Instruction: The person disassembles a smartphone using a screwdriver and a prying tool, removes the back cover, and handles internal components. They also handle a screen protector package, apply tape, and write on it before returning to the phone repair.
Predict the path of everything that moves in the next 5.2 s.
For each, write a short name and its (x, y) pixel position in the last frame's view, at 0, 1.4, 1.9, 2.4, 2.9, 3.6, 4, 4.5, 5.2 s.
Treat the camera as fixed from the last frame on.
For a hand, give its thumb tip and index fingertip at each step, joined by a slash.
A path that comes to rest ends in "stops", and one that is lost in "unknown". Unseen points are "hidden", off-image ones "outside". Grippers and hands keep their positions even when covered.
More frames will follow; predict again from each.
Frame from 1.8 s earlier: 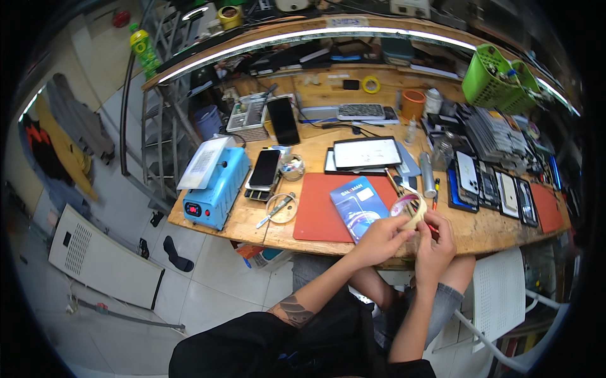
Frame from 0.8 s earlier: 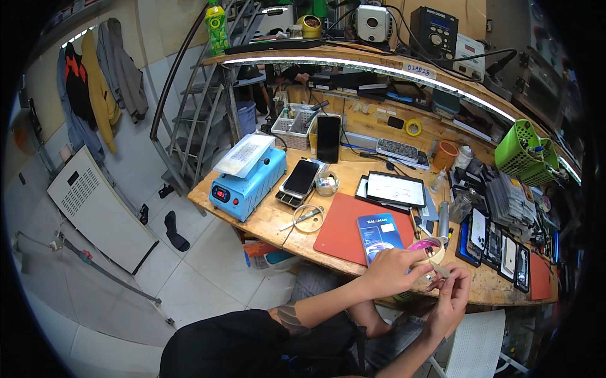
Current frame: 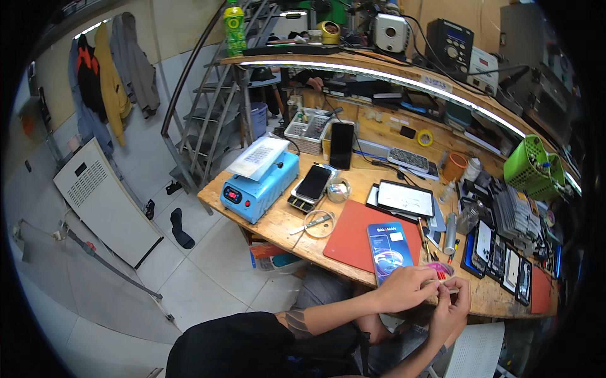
masking tape roll: (437, 272) (186, 76) (217, 41) (210, 41) (336, 208) (378, 224) (375, 227) (376, 236) (370, 226)
blue screen protector package: (390, 250) (390, 250) (390, 250) (390, 250) (390, 250) (387, 249) (383, 253) (385, 254) (382, 261)
strip of masking tape: (447, 286) (409, 262) (407, 263) (408, 267) (397, 251) (389, 254) (390, 254) (388, 257) (385, 261)
left hand: (435, 285)/(431, 283) (217, 68)/(215, 69) (247, 44)/(233, 51) (232, 39)/(225, 50) (360, 233)/(345, 237) (382, 254)/(369, 252) (380, 255)/(366, 251) (377, 258)/(380, 249) (375, 247)/(368, 240)
right hand: (445, 285)/(448, 286) (416, 263)/(420, 255) (413, 264)/(415, 260) (415, 265)/(418, 258) (404, 265)/(402, 263) (394, 251)/(397, 250) (398, 251)/(405, 247) (395, 247)/(408, 248) (403, 264)/(404, 273)

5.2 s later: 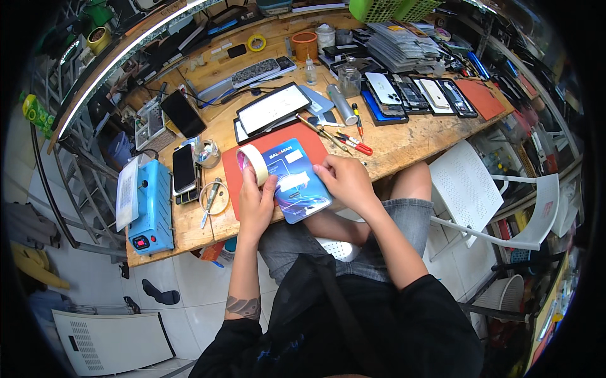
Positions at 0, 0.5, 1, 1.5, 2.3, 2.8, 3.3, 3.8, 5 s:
masking tape roll: (252, 164) (258, 65) (253, 50) (258, 51) stops
blue and silver marker pen: hidden hidden hidden hidden outside (340, 149) (335, 150) (327, 171) (319, 175)
blue marker cap: hidden hidden hidden hidden outside (345, 85) (296, 163) (286, 132) (289, 136)
left hand: (276, 175)/(266, 174) (262, 82)/(260, 78) (258, 65)/(255, 61) (274, 83)/(271, 73) (272, 121)/(278, 122) (299, 159)/(306, 162) (291, 159)/(278, 177) (283, 125)/(277, 147) (286, 128)/(279, 150)
right hand: (317, 167)/(326, 172) (319, 171)/(328, 174) (319, 178)/(325, 179) outside outside (302, 148)/(307, 156) (308, 144)/(308, 149) (307, 171)/(307, 172) (301, 173)/(305, 177)

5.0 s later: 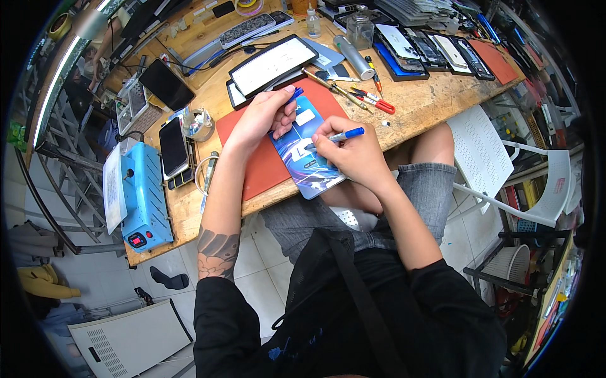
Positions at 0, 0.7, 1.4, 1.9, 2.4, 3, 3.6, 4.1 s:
blue and silver marker pen: (336, 138) (348, 135) (354, 137) (349, 135) (377, 117) (348, 134) (366, 120) (357, 123)
blue marker cap: (295, 94) (300, 94) (301, 95) (301, 96) (305, 92) (299, 91) (303, 97) (315, 121)
left hand: (291, 85)/(285, 112) (297, 87)/(292, 114) (296, 89)/(294, 116) (297, 89)/(294, 117) (301, 95)/(307, 108) (297, 94)/(301, 110) (304, 106)/(305, 110) (315, 132)/(317, 122)
right hand: (315, 137)/(319, 142) (325, 136)/(328, 142) (329, 135)/(330, 140) (329, 132)/(330, 138) (354, 108)/(351, 115) (328, 131)/(329, 138) (345, 111)/(344, 117) (334, 119)/(340, 119)

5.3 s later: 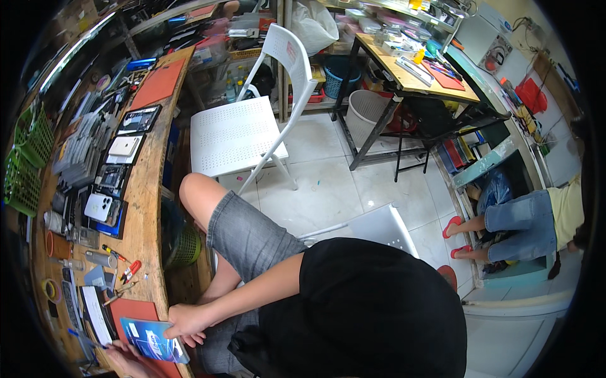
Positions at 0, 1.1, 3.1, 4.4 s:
blue screen protector package: (154, 340) (419, 53) (437, 72) hidden
blue and silver marker pen: (87, 340) hidden (110, 345) (137, 327)
blue marker cap: (73, 333) hidden hidden (127, 308)
left hand: (104, 348)/(113, 345) (138, 341)/(131, 348) (119, 342)/(117, 350) (150, 339)/(154, 349)
right hand: (164, 334)/(185, 340) (421, 56)/(423, 58) (436, 72)/(432, 73) outside

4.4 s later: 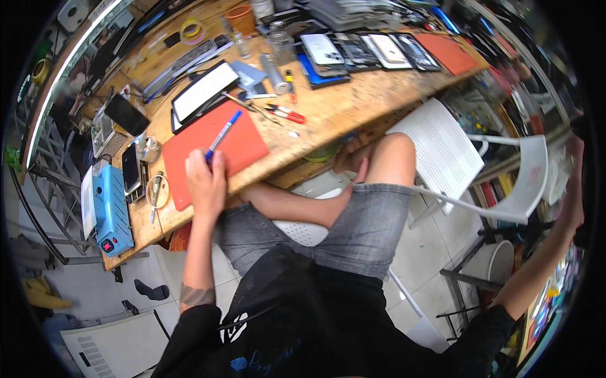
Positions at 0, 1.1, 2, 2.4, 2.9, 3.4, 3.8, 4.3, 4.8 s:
blue and silver marker pen: (223, 136) (245, 117) (248, 119) (250, 118) (239, 125) (244, 128) stops
blue marker cap: (235, 117) (228, 115) (231, 116) (231, 115) (224, 121) stops
black-rimmed white screw tray: (205, 91) (206, 89) (133, 27) hidden hidden hidden hidden hidden hidden
black tray with black-screened phone: (180, 121) (180, 121) (180, 121) (180, 121) (180, 121) (203, 94) (198, 96) (196, 96) (174, 85)
left hand: (218, 156)/(208, 162) (196, 114)/(193, 109) (130, 33)/(127, 35) (150, 2)/outside (169, 17)/(159, 4) (204, 111)/(198, 90) (204, 116)/(198, 87) (199, 119)/(190, 83) (178, 105)/(164, 80)

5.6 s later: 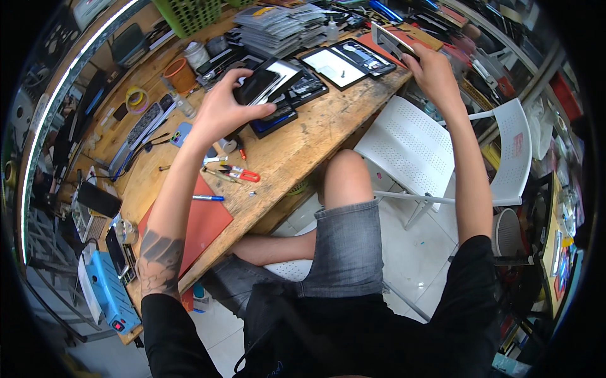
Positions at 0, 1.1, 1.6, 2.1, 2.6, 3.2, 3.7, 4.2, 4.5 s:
black tray with black-screened phone: (264, 85) (326, 55) stops
white and gold iPhone: (394, 44) (346, 106) (180, 228) (189, 190) (188, 198) (174, 199) (159, 222) (162, 222) (145, 230)
left hand: (271, 110)/(248, 77) (311, 68)/(322, 80) (222, 229)/(217, 206) (216, 200)/(190, 188) (203, 210)/(179, 193) (193, 209)/(171, 194) (180, 226)/(152, 218) (183, 229)/(156, 219) (147, 229)/(156, 211)
right hand: (405, 56)/(412, 57) (371, 118)/(371, 113) (190, 207)/(172, 202) (134, 279)/(110, 261) (316, 69)/(318, 67) (351, 73)/(354, 68) (352, 64)/(356, 63) (352, 57)/(351, 55) (273, 120)/(271, 116)

